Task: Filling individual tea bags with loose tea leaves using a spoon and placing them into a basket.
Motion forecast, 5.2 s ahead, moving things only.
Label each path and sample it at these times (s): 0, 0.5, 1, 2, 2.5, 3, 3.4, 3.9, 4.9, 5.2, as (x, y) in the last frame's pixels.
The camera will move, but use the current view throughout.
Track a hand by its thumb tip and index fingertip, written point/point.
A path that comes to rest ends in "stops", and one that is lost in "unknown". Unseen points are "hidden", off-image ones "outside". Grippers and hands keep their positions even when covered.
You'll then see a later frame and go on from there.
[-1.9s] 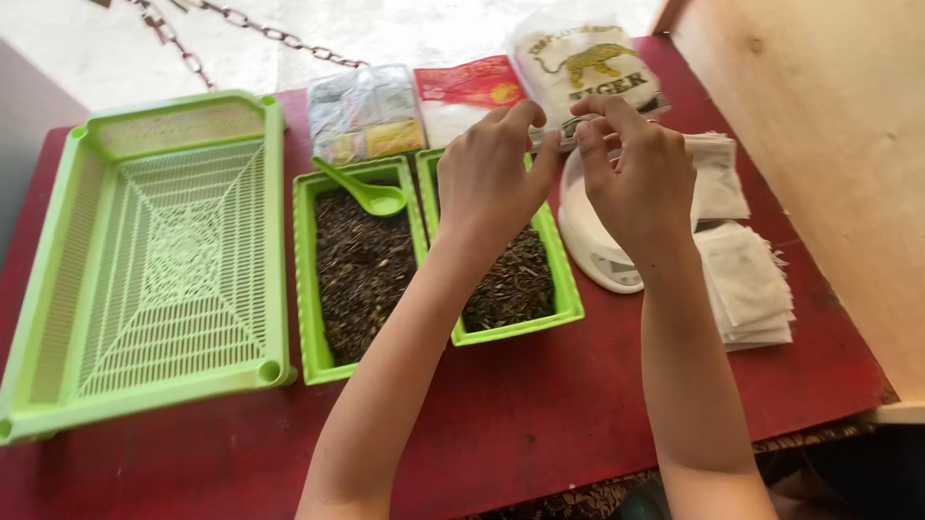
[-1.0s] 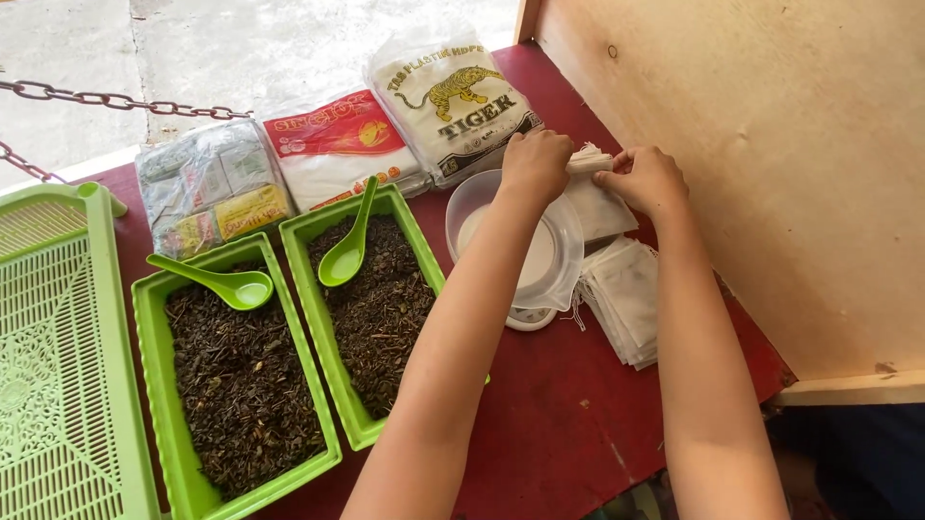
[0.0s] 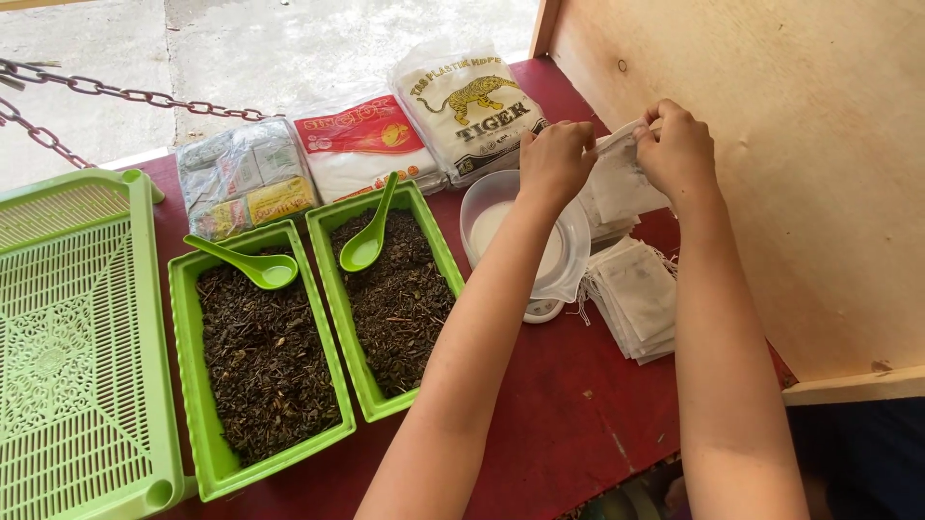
white drawstring tea bag: (622, 176) (615, 184) (536, 135) (223, 298) (262, 300) (256, 304) (260, 303) (245, 294) (237, 297) (221, 292)
left hand: (595, 153)/(589, 151) (587, 162)/(582, 157) (501, 98)/(502, 104) (221, 260)/(217, 255) (262, 276)/(259, 272) (260, 279)/(223, 286) (280, 281)/(254, 265) (256, 268)/(246, 266) (241, 271)/(227, 272) (209, 274)/(196, 277)
right hand: (643, 131)/(642, 130) (629, 139)/(632, 139) (564, 75)/(562, 80) (262, 244)/(264, 234) (283, 267)/(278, 253) (282, 251)/(279, 245) (267, 267)/(274, 259) (266, 226)/(267, 244) (274, 262)/(285, 248) (280, 260)/(291, 240)

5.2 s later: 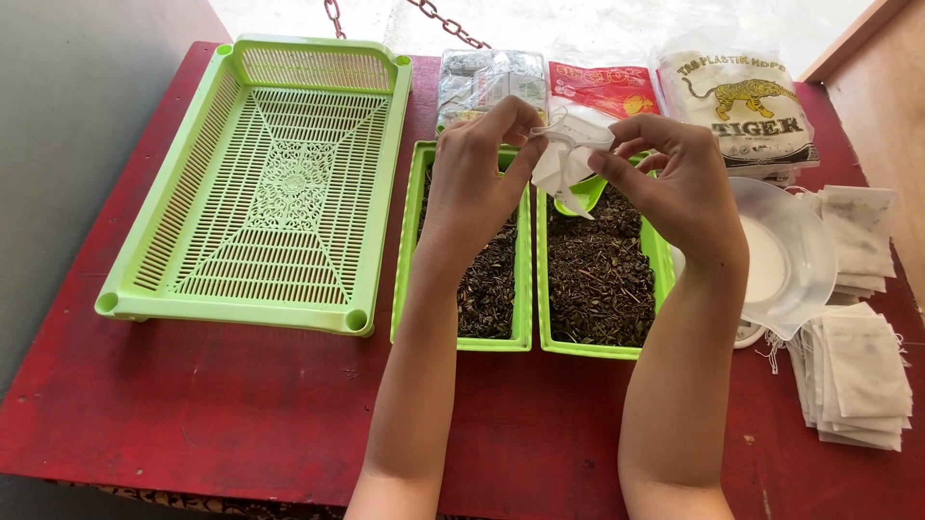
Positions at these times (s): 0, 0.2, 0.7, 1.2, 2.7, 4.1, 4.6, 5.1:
white drawstring tea bag: (567, 156) (571, 159) (574, 158) (573, 148) (600, 117) (560, 185) (561, 185) (563, 176)
left hand: (542, 141)/(536, 137) (553, 146)/(548, 139) (609, 199)/(556, 115) (562, 213)/(559, 124) (545, 176)/(542, 171) (554, 156)/(547, 161) (562, 160)/(559, 160) (582, 221)/(581, 134)
right hand: (588, 156)/(600, 144) (586, 151)/(594, 129) (591, 133)/(594, 126) (607, 126)/(610, 121) (639, 100)/(644, 97) (580, 167)/(590, 158) (581, 170)/(586, 158) (587, 172)/(595, 147)

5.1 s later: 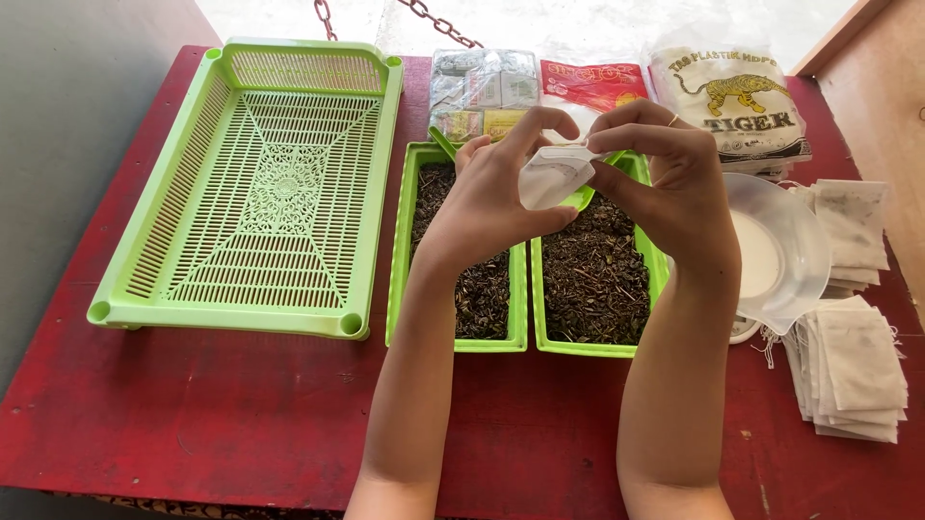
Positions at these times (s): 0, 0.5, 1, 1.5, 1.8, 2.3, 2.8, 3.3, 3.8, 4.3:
white drawstring tea bag: (554, 175) (538, 161) (527, 153) (514, 141) (522, 145) (537, 151) (540, 153) (544, 153) (547, 156) (553, 159)
green plastic spoon: (581, 195) (581, 195) (581, 195) (568, 180) (538, 224) (579, 198) (590, 184) (617, 207) (596, 180) (614, 201)
left hand: (573, 220)/(570, 133) (527, 180)/(526, 198) (532, 185)/(524, 161) (520, 170)/(507, 147) (524, 174)/(510, 159) (527, 175)/(523, 174) (530, 176)/(526, 175) (528, 175)/(526, 177) (539, 183)/(536, 157) (543, 187)/(543, 151)
right hand: (578, 171)/(584, 145) (609, 150)/(610, 129) (630, 140)/(626, 121) (613, 127)/(623, 116) (570, 204)/(567, 191) (619, 184)/(611, 175) (614, 188)/(602, 174) (650, 201)/(640, 188) (619, 169)/(615, 162) (643, 169)/(639, 176)

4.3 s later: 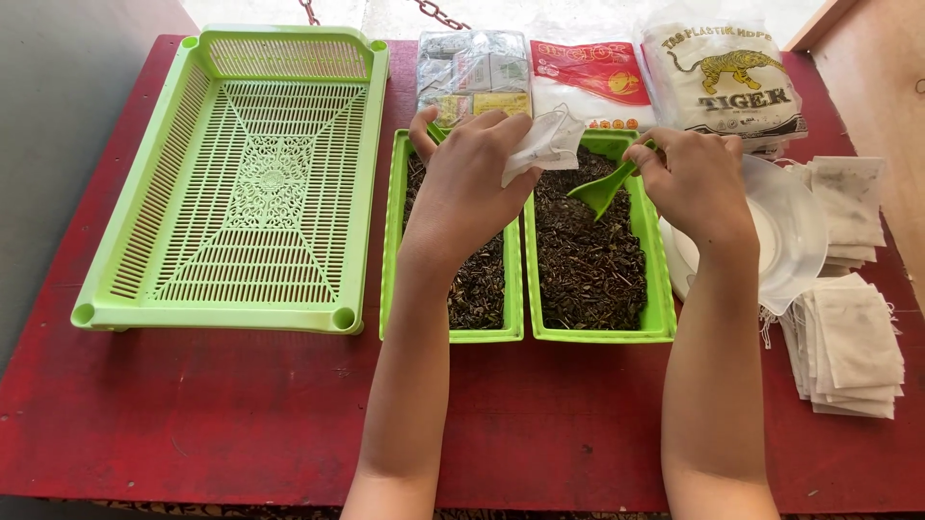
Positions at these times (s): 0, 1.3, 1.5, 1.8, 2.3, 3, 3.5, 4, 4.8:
white drawstring tea bag: (543, 143) (554, 173) (566, 178) (575, 182) (586, 179) (587, 171) (588, 162) (579, 152) (563, 139)
green plastic spoon: (607, 185) (693, 148) (689, 152) (671, 152) (657, 154) (659, 140) (666, 123) (709, 107) (600, 208)
left hand: (534, 173)/(533, 135) (542, 207)/(532, 184) (554, 209)/(538, 187) (568, 214)/(546, 193) (590, 217)/(561, 174) (597, 205)/(563, 163) (603, 194)/(564, 161) (592, 182)/(553, 158) (597, 167)/(540, 134)
right hand: (637, 151)/(632, 159) (793, 104)/(753, 112) (792, 102)/(750, 117) (768, 102)/(726, 116) (725, 114)/(703, 132) (728, 113)/(713, 130) (755, 116)/(738, 120) (847, 86)/(806, 91) (605, 180)/(611, 160)

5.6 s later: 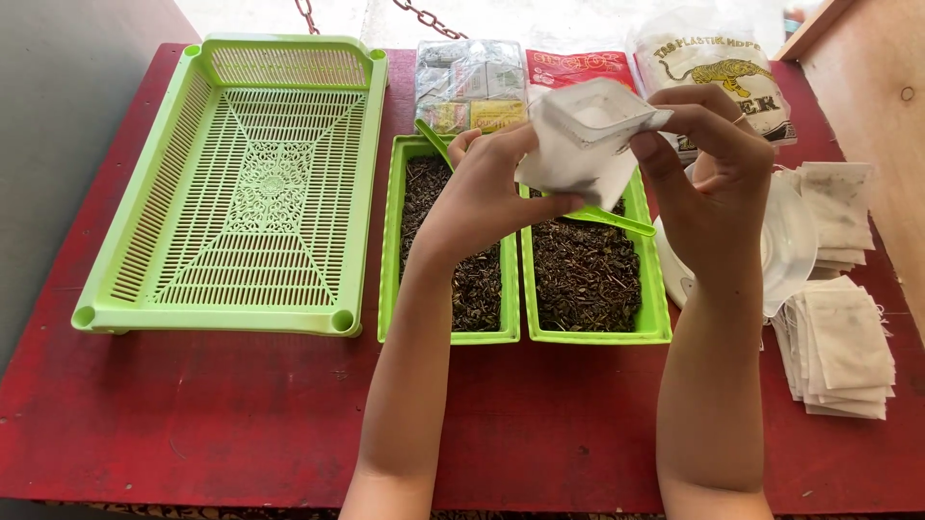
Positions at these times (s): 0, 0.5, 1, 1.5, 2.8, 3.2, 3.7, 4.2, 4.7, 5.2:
white drawstring tea bag: (584, 144) (589, 140) (608, 99) (611, 104) (606, 101) (611, 99) (614, 112) (612, 144) (604, 146) (602, 142)
left hand: (590, 204)/(569, 158) (587, 189)/(549, 193) (574, 169)/(559, 158) (564, 164)/(552, 156) (575, 167)/(544, 161) (563, 173)/(559, 160) (584, 171)/(570, 156) (599, 195)/(577, 184) (583, 161)/(580, 155) (582, 164)/(579, 161)
right hand: (639, 132)/(641, 129) (609, 157)/(625, 142) (598, 155)/(602, 133) (598, 163)/(605, 151) (587, 169)/(583, 134) (588, 169)/(597, 153) (579, 179)/(584, 164) (599, 165)/(594, 146) (602, 166)/(604, 153) (612, 153)/(610, 134)

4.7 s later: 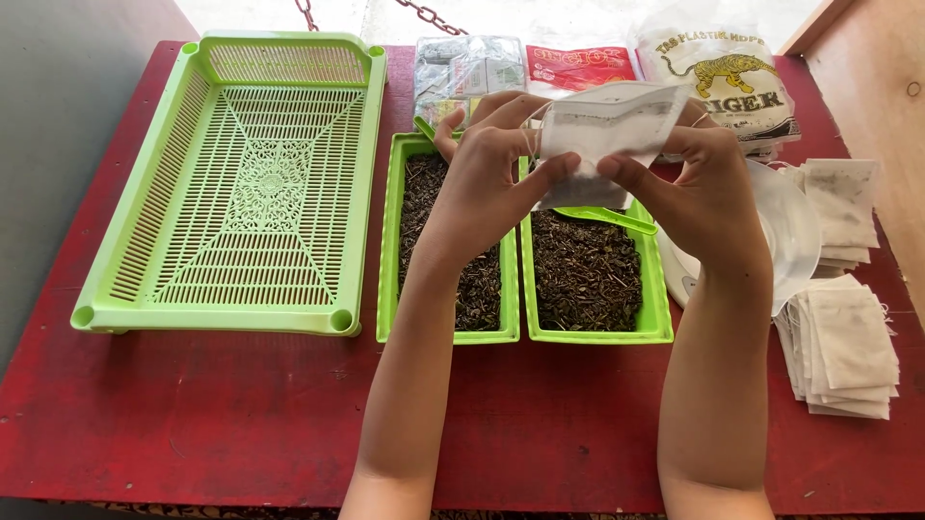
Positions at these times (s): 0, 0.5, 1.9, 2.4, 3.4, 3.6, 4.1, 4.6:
white drawstring tea bag: (604, 144) (602, 140) (583, 175) (588, 180) (586, 179) (585, 184) (575, 184) (578, 172)
left hand: (583, 159)/(580, 154) (581, 163)/(579, 160) (579, 151)/(570, 149) (582, 155)/(573, 150) (589, 153)/(553, 136) (586, 154)/(560, 151) (573, 149)/(568, 145) (599, 166)/(570, 125)
right hand: (602, 165)/(605, 151) (613, 151)/(610, 132) (595, 156)/(606, 143) (594, 154)/(608, 149) (594, 147)/(610, 144) (599, 147)/(605, 139) (616, 155)/(601, 127) (604, 160)/(619, 156)

